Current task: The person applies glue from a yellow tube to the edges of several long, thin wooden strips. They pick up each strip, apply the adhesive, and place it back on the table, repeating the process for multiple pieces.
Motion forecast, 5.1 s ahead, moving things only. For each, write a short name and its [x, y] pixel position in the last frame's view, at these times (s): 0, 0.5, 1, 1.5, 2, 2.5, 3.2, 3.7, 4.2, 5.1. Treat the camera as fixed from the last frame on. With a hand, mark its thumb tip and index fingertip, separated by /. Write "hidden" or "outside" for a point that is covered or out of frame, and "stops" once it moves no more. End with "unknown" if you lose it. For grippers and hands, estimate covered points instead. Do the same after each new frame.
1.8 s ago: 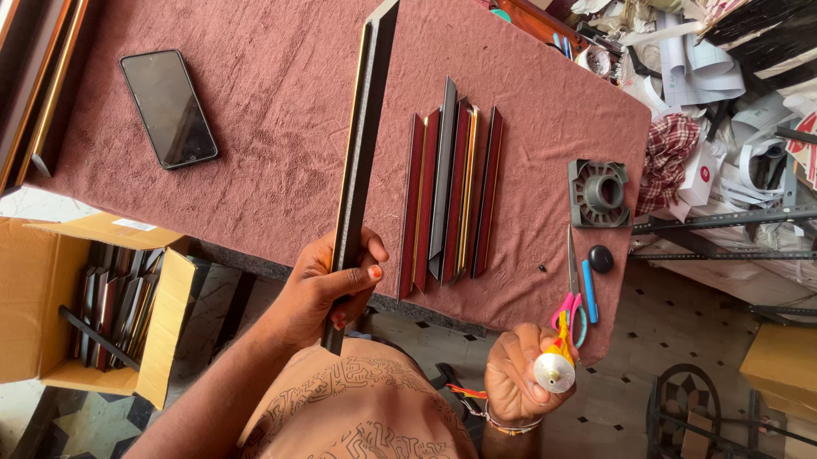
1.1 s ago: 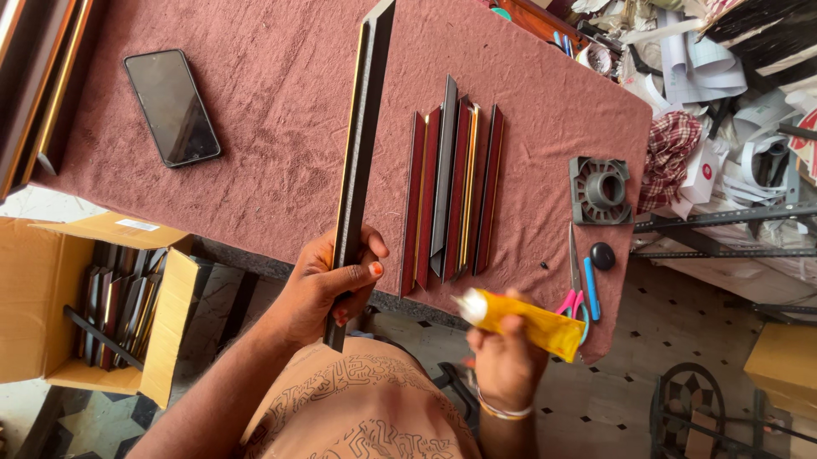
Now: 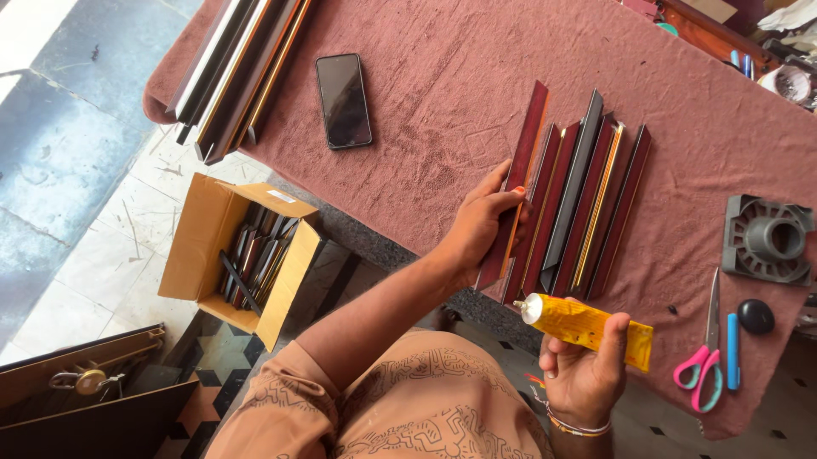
yellow glue tube: [587, 328] [588, 353] [564, 371] [554, 369] [552, 369] [549, 367] [562, 369] [556, 373] [554, 372] [535, 380]
right hand: [631, 324]/[572, 309] [592, 356]/[558, 325] [554, 349]/[539, 334] [548, 363]/[545, 341] [544, 364]/[545, 343] [543, 360]/[546, 340] [521, 332]/[542, 318] [518, 331]/[540, 320] [513, 334]/[539, 322] [504, 346]/[527, 333]

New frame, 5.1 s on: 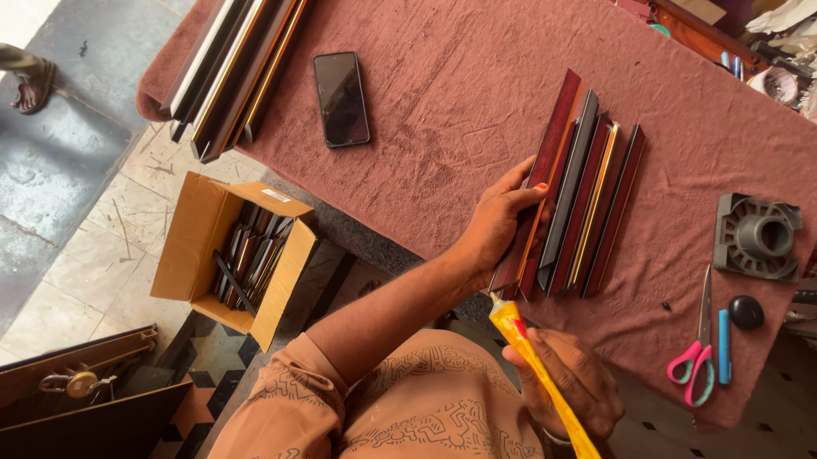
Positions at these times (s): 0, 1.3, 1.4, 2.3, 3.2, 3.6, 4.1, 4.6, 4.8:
yellow glue tube: [546, 382] [559, 379] [552, 380] [643, 333] [606, 380] [607, 379] [598, 381] stops
long maroon strip with gold edge: [537, 184] [541, 183] [541, 183] [489, 179] [432, 242] stops
left hand: [541, 189]/[551, 153] [543, 188]/[546, 154] [544, 189]/[550, 155] [472, 218]/[470, 191] [459, 275]/[490, 249] stops
right hand: [514, 347]/[537, 334] [521, 344]/[545, 330] [515, 345]/[538, 332] [652, 323]/[616, 305] [575, 350]/[590, 346] [569, 349]/[570, 347] [571, 357]/[567, 349] [565, 362]/[562, 356] [572, 360]/[583, 347]

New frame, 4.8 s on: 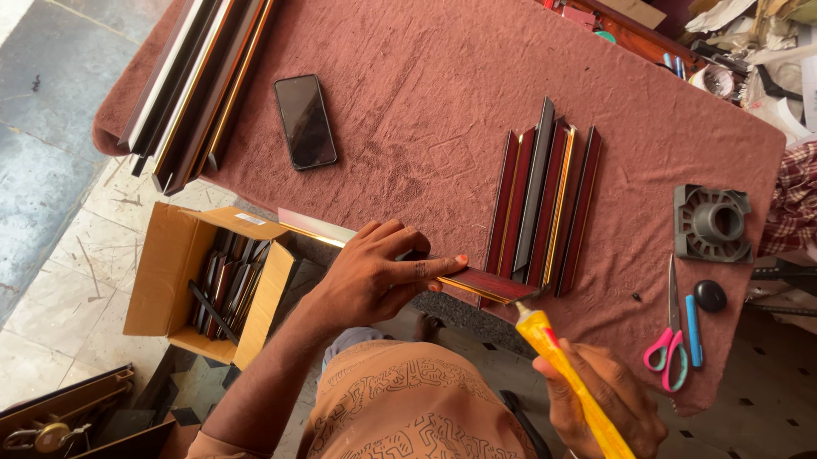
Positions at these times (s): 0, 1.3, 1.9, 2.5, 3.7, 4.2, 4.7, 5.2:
yellow glue tube: [574, 384] [586, 385] [690, 363] [705, 380] [692, 373] [647, 366] [562, 396] [541, 391]
long maroon strip with gold edge: [407, 258] [406, 261] [396, 174] [400, 155] stops
shorter maroon strip with gold edge: [499, 210] [499, 210] [499, 210] [499, 210] [518, 219] [544, 212] [550, 206] [539, 202]
left hand: [439, 291]/[466, 264] [436, 292]/[461, 265] [416, 154]/[410, 129] [396, 131]/[386, 125] [521, 249]/[504, 227] [531, 232]/[532, 189] [547, 213]/[550, 174] [547, 212]/[542, 169]
right hand: [553, 363]/[562, 350] [545, 353]/[548, 354] [692, 343]/[666, 338] [712, 371]/[683, 358] [697, 371]/[671, 356] [633, 353]/[634, 341] [531, 372]/[543, 357] [518, 363]/[538, 349]

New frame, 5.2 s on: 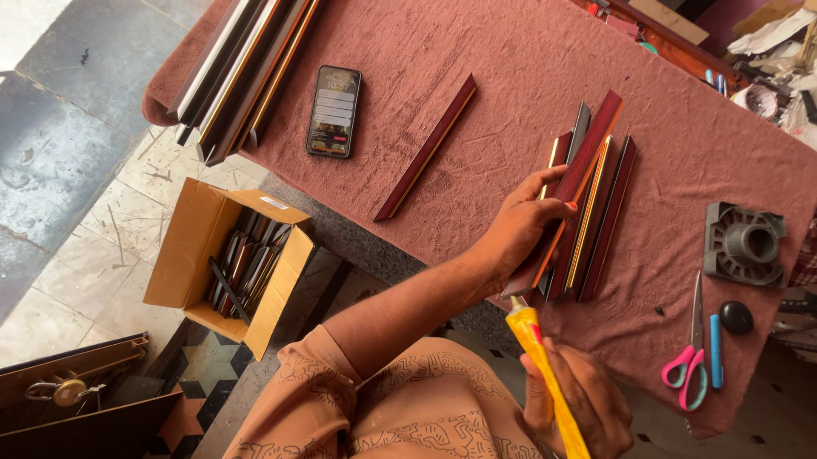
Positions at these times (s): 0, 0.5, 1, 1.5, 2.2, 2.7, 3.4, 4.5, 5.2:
yellow glue tube: [551, 382] [545, 385] [542, 386] [552, 384] [558, 382] [675, 372] [690, 407] [586, 380] [579, 380]
shorter maroon strip with gold edge: [564, 196] [562, 197] [560, 198] [558, 198] [555, 199] [505, 197] [470, 253] [434, 236] [432, 238]
left hand: [570, 210]/[568, 169] [565, 210]/[564, 169] [565, 209]/[562, 168] [564, 209]/[561, 170] [564, 208]/[558, 174] [472, 252]/[470, 220] [458, 258]/[521, 237] [474, 284]/[507, 245] [474, 286]/[504, 247]
right hand: [530, 354]/[552, 340] [529, 357]/[548, 343] [526, 357]/[544, 344] [533, 355]/[549, 345] [537, 364]/[549, 351] [683, 363]/[681, 352] [672, 393]/[647, 365] [564, 364]/[577, 342] [554, 361]/[575, 336]

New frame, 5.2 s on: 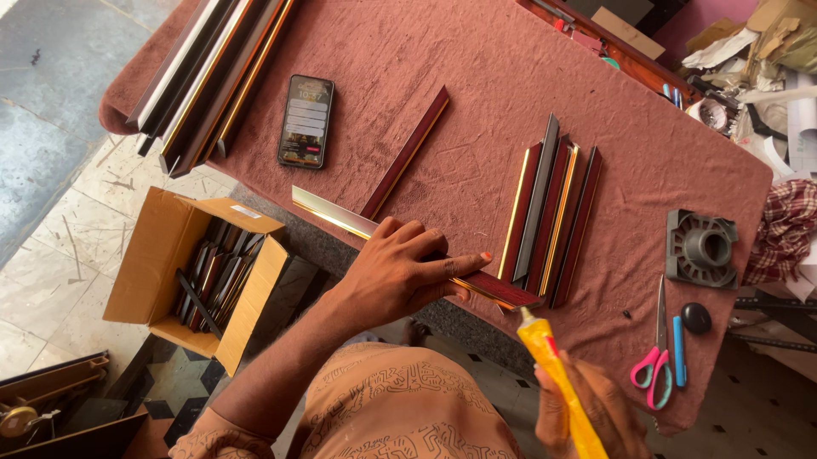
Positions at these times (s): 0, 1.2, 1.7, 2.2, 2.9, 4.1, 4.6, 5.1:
yellow glue tube: [566, 389] [586, 388] [576, 390] [696, 402] [716, 432] [727, 437] [654, 428] [568, 404]
shorter maroon strip with gold edge: [416, 249] [415, 250] [417, 250] [431, 198] [429, 205] stops
long maroon strip with gold edge: [520, 219] [520, 219] [520, 219] [520, 219] [542, 230] outside [609, 214] [602, 210]
left hand: [460, 296]/[489, 257] [460, 295]/[490, 258] [459, 293]/[491, 257] [456, 177]/[450, 149] [514, 239]/[516, 215] [553, 256]/[598, 250] [550, 206]/[554, 169] [571, 199]/[585, 182]
right hand: [541, 371]/[561, 346] [548, 369]/[579, 340] [551, 374]/[583, 344] [679, 374]/[659, 361] [716, 429]/[688, 410] [721, 431]/[701, 415] [625, 400]/[601, 384] [541, 370]/[568, 360]

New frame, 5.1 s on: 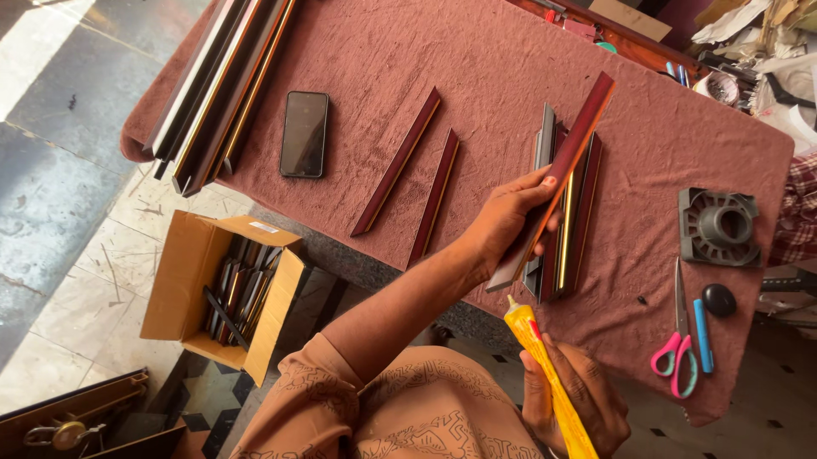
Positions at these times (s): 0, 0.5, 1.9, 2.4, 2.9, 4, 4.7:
yellow glue tube: [553, 381] [533, 375] [538, 374] [547, 371] [543, 374] [636, 389] [665, 407]
long maroon strip with gold edge: [553, 182] [542, 181] [544, 183] [545, 184] [547, 185] [533, 159] [458, 212]
left hand: [551, 181]/[567, 163] [551, 182]/[563, 163] [548, 184]/[561, 167] [550, 186]/[564, 168] [549, 187]/[561, 170] [511, 217]/[531, 199] [459, 248]/[507, 225]
right hand: [526, 350]/[550, 338] [513, 343]/[532, 326] [518, 345]/[535, 330] [524, 341]/[543, 325] [522, 346]/[543, 332] [617, 369]/[606, 360] [627, 375]/[614, 350]

